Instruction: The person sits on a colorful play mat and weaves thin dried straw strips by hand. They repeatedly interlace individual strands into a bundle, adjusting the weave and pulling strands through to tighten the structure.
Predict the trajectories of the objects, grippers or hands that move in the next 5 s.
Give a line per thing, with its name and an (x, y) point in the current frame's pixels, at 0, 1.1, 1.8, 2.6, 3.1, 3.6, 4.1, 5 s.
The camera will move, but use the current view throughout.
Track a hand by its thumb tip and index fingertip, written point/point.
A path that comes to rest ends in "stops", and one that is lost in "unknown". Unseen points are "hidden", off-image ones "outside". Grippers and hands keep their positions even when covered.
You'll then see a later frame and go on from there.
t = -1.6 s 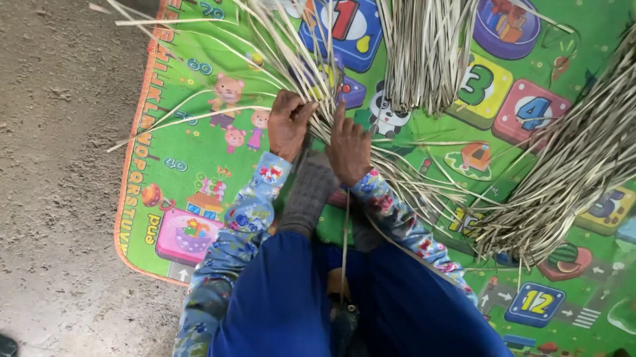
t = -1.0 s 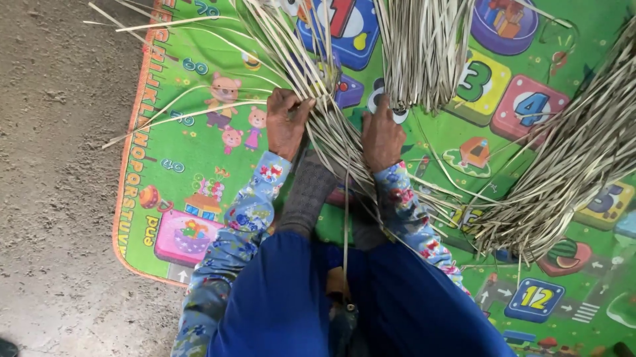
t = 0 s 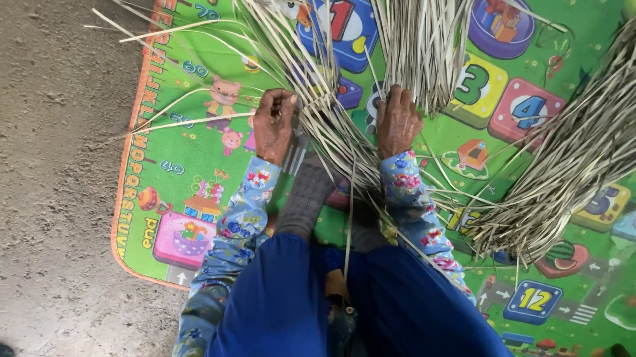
thin dried straw strip: (377, 81) (376, 73) (379, 79) (379, 83) (356, 107) (318, 101) (314, 99) (312, 100)
left hand: (299, 96)/(294, 95) (268, 90)/(277, 97) (284, 94)/(290, 100) (335, 104)/(339, 98) (352, 106)/(352, 105) (294, 104)/(294, 105) (257, 107)/(257, 109) (311, 102)/(307, 97)
right hand: (376, 104)/(392, 95) (377, 96)/(382, 92) (390, 87)/(390, 87) (384, 87)/(381, 84) (360, 104)/(360, 100) (345, 99)/(342, 96) (343, 97)/(341, 96) (323, 97)/(325, 94)

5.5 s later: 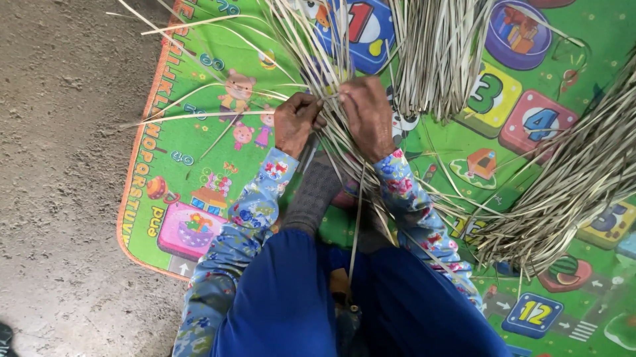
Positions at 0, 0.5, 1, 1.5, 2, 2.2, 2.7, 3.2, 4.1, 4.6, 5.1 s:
right hand: (342, 92)/(337, 89) (322, 100)/(320, 88) (328, 120)/(326, 116) (335, 119)/(344, 119) (328, 124)/(333, 119) (326, 113)/(330, 109) (326, 102)/(331, 94) (331, 94)/(330, 81) (342, 111)/(343, 105) (344, 113)/(341, 108) (330, 116)/(339, 105)

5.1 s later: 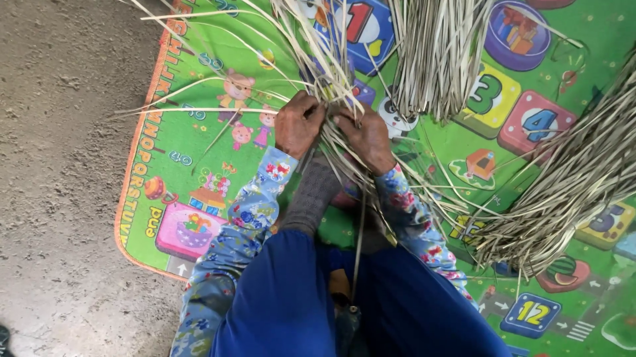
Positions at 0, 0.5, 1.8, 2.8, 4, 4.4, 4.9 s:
right hand: (330, 117)/(339, 106) (327, 118)/(341, 111) (320, 95)/(322, 89) (335, 108)/(344, 111) (330, 101)/(339, 94) (329, 95)/(331, 107) (348, 114)/(340, 121)

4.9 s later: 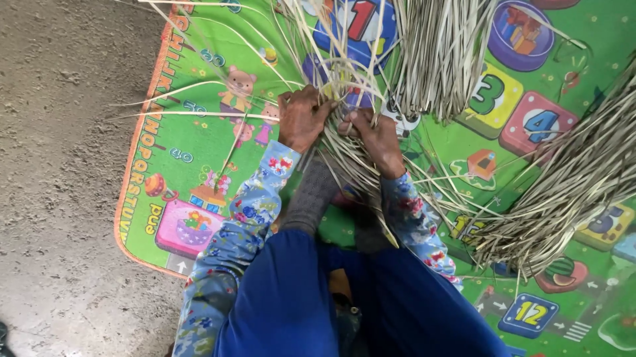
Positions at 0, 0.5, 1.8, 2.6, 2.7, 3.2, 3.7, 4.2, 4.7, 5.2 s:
left hand: (333, 101)/(319, 105) (333, 101)/(324, 98) (331, 102)/(319, 106) (335, 89)/(330, 88) (337, 98)/(336, 84) (351, 97)/(343, 87) outside (329, 109)/(306, 118) (334, 17)/outside (338, 103)/(322, 105)
right hand: (352, 112)/(344, 119) (335, 111)/(347, 105) (360, 103)/(354, 100) (404, 127)/(486, 58) (460, 138)/(459, 114) (299, 152)/(350, 101) (329, 149)/(353, 108) (346, 120)/(350, 101) (345, 125)/(349, 103) (340, 130)/(347, 102)

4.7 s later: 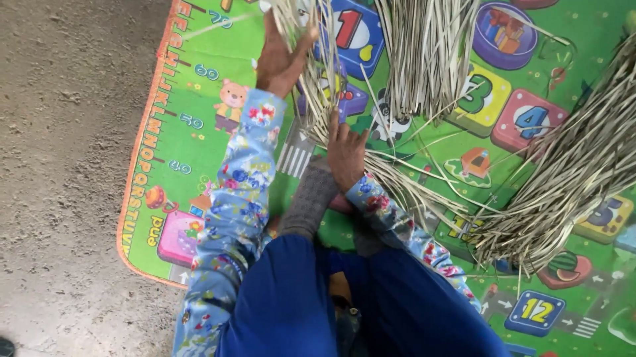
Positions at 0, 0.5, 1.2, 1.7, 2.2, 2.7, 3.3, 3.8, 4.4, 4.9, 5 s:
partly woven straw bundle: (323, 119) (322, 116) (325, 117) (314, 114) (303, 116) (317, 124) (322, 123) (334, 118) (333, 118) (331, 111) (331, 111)
left hand: (316, 28)/(265, 6) (327, 110)/(311, 112) (336, 144)/(317, 139) (332, 94)/(337, 100) (307, 93)/(311, 93) (334, 114)/(337, 110) (272, 80)/(310, 74) unknown
right hand: (335, 130)/(337, 109) (331, 136)/(336, 109) (346, 133)/(348, 110) (346, 141)/(349, 111) (466, 139)/(458, 95) (517, 197)/(550, 157) (338, 160)/(340, 118) (342, 163)/(349, 119) (339, 158)/(353, 121) (327, 114)/(345, 83) (327, 107)/(338, 80)

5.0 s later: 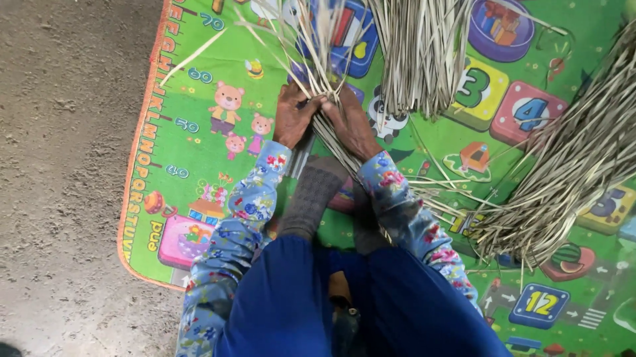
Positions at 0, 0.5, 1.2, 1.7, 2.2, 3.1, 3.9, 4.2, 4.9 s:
thin dried straw strip: hidden (386, 117) (380, 114) (341, 119) (317, 102) (318, 98) (321, 94) (322, 89) (310, 84)
left hand: (330, 96)/(326, 87) (317, 100)/(304, 91) (311, 104)/(305, 100) (323, 116)/(322, 96) (283, 113)/(281, 114) (307, 101)/(310, 100) (310, 97)/(311, 97) (308, 95)/(306, 100) (314, 103)/(314, 98)
right hand: (320, 103)/(330, 76) (372, 130)/(378, 119) (375, 122)/(373, 117) (343, 120)/(339, 114) (352, 97)/(349, 95) (329, 91)/(331, 90) (331, 91)/(334, 88) (329, 105)/(340, 73) (323, 92)/(305, 84)

